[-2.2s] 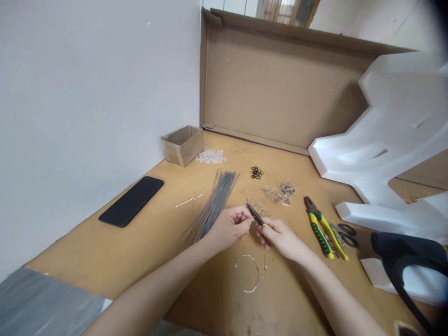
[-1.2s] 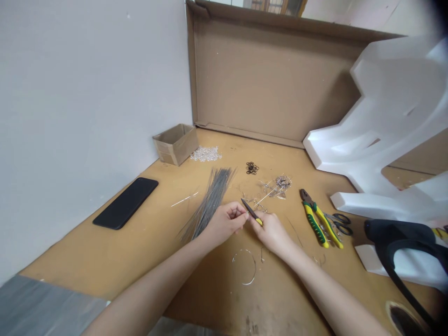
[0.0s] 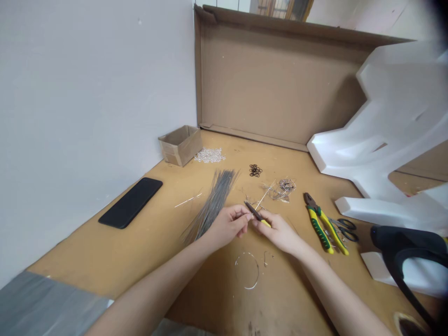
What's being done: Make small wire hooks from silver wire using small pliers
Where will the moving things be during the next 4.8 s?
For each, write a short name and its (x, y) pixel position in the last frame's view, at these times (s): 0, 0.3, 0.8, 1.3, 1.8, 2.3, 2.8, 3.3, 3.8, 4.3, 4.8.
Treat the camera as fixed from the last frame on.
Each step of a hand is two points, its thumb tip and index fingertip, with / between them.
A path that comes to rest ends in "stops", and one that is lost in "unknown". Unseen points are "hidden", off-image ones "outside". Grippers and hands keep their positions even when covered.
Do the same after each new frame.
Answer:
small yellow-handled pliers: (260, 218) (260, 219) (259, 218) (267, 238) (270, 242) stops
silver wire strand: (257, 207) (256, 207) (256, 210) (253, 191) (261, 212) (254, 212) (253, 213) (245, 211) (243, 211) (245, 208) (250, 212)
left hand: (254, 216)/(250, 222) (254, 216)/(250, 222) (254, 216)/(251, 223) (245, 204)/(243, 209) (252, 213)/(252, 218) (252, 215)/(249, 221) (251, 216)/(247, 222) (247, 211)/(243, 218) (244, 204)/(243, 208) (246, 204)/(245, 210) (252, 214)/(249, 221)
right hand: (255, 220)/(254, 227) (255, 220)/(256, 230) (253, 219)/(258, 229) (270, 240)/(268, 238) (267, 216)/(263, 212) (255, 209)/(256, 209) (255, 210)/(255, 212) (250, 219)/(243, 213) (246, 222)/(237, 206) (249, 216)/(244, 209) (255, 217)/(250, 216)

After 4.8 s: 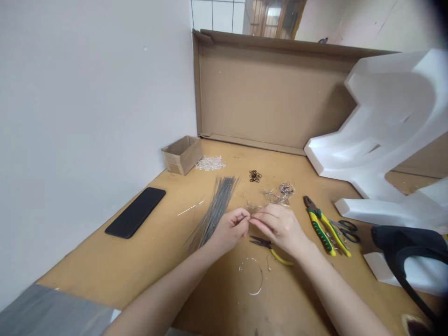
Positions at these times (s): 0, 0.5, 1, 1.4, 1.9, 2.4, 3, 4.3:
small yellow-handled pliers: (271, 245) (271, 245) (271, 245) (271, 245) (271, 245) (273, 244) (272, 207) (272, 200)
silver wire strand: (251, 217) (262, 218) (261, 220) (260, 218) (262, 211) (257, 215) (253, 206) (252, 209)
left hand: (252, 219)/(250, 225) (259, 228)/(258, 234) (257, 224)/(257, 230) (256, 223)/(256, 227) (253, 218)/(256, 223) (253, 217)/(250, 221) (248, 211)/(245, 215) (247, 212)/(242, 212)
right hand: (256, 221)/(251, 220) (259, 208)/(262, 223) (261, 206)/(264, 221) (262, 206)/(263, 220) (290, 264)/(273, 237) (287, 260)/(277, 246) (267, 214)/(265, 212) (264, 202)/(261, 205)

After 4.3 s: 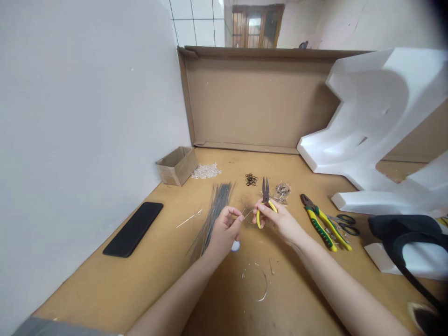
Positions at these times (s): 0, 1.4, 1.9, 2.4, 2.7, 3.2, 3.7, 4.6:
small yellow-handled pliers: (266, 203) (253, 217) stops
right hand: (259, 205)/(257, 209) (260, 228)/(245, 221) (260, 228)/(249, 227) (260, 226)/(251, 224) (261, 227)/(251, 225) (259, 226)/(253, 225) (258, 227)/(253, 227) (253, 222)/(253, 225)

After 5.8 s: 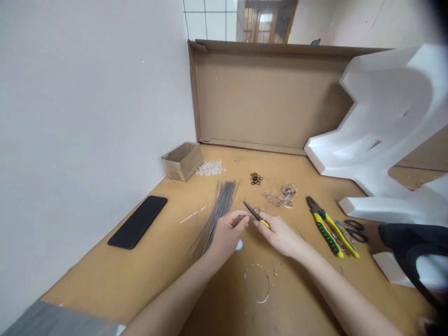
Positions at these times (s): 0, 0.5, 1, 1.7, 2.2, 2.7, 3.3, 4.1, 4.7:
left hand: (249, 219)/(251, 217) (249, 220)/(253, 219) (250, 220)/(251, 222) (251, 217)/(249, 224) (251, 219)/(250, 226) (251, 221)/(250, 227) (250, 218)/(246, 221) (249, 223)/(249, 227) (249, 224)/(250, 226)

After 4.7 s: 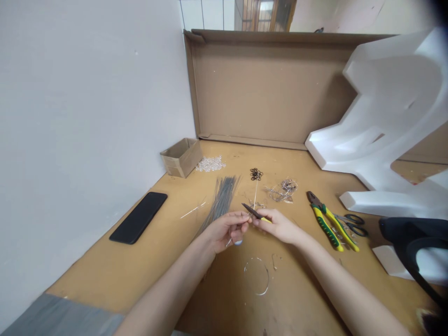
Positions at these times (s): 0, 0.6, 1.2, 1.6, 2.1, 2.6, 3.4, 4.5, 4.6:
small yellow-handled pliers: (260, 217) (260, 217) (261, 217) (260, 217) (260, 216) (261, 214) (277, 200) (257, 215) (259, 215)
silver wire strand: (254, 204) (255, 204) (254, 204) (255, 205) (253, 212) (255, 203) (262, 212) (250, 213) (251, 211)
left hand: (249, 219)/(249, 221) (249, 219)/(248, 223) (249, 219)/(249, 222) (248, 219)/(249, 222) (249, 217)/(249, 221) (251, 213)/(249, 219) (254, 215)/(251, 221) (249, 211)/(247, 210) (248, 209)/(245, 208)
right hand: (252, 221)/(251, 227) (254, 223)/(250, 227) (253, 220)/(252, 227) (253, 219)/(254, 227) (256, 217)/(256, 220) (252, 216)/(253, 227) (270, 203)/(279, 211) (244, 222)/(247, 225) (247, 219)/(250, 223)

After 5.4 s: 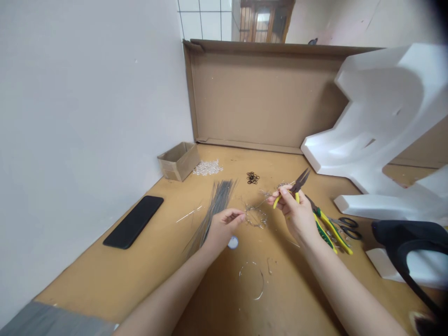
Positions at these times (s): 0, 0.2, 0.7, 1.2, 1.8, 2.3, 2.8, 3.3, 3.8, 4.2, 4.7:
small yellow-handled pliers: (293, 191) (292, 193) (261, 231) (256, 240) (270, 205) (278, 214) (269, 205) (250, 212) (273, 229) (285, 232) (289, 234)
silver wire strand: (258, 205) (263, 214) (251, 223) (250, 219) (259, 221) (262, 213) (255, 197) (237, 204) (262, 223) (275, 223) (278, 225)
left hand: (245, 217)/(244, 217) (256, 231)/(256, 230) (250, 222)/(250, 227) (248, 219)/(248, 223) (258, 236)/(263, 239) (250, 220)/(251, 226) unknown
right hand: (282, 190)/(282, 190) (281, 192)/(280, 193) (257, 225)/(248, 221) (255, 232)/(246, 226) (260, 209)/(260, 213) (265, 210)/(264, 212) (258, 209)/(257, 210) (241, 216)/(242, 219) (263, 228)/(260, 233) (276, 235)/(271, 236) (280, 235)/(275, 237)

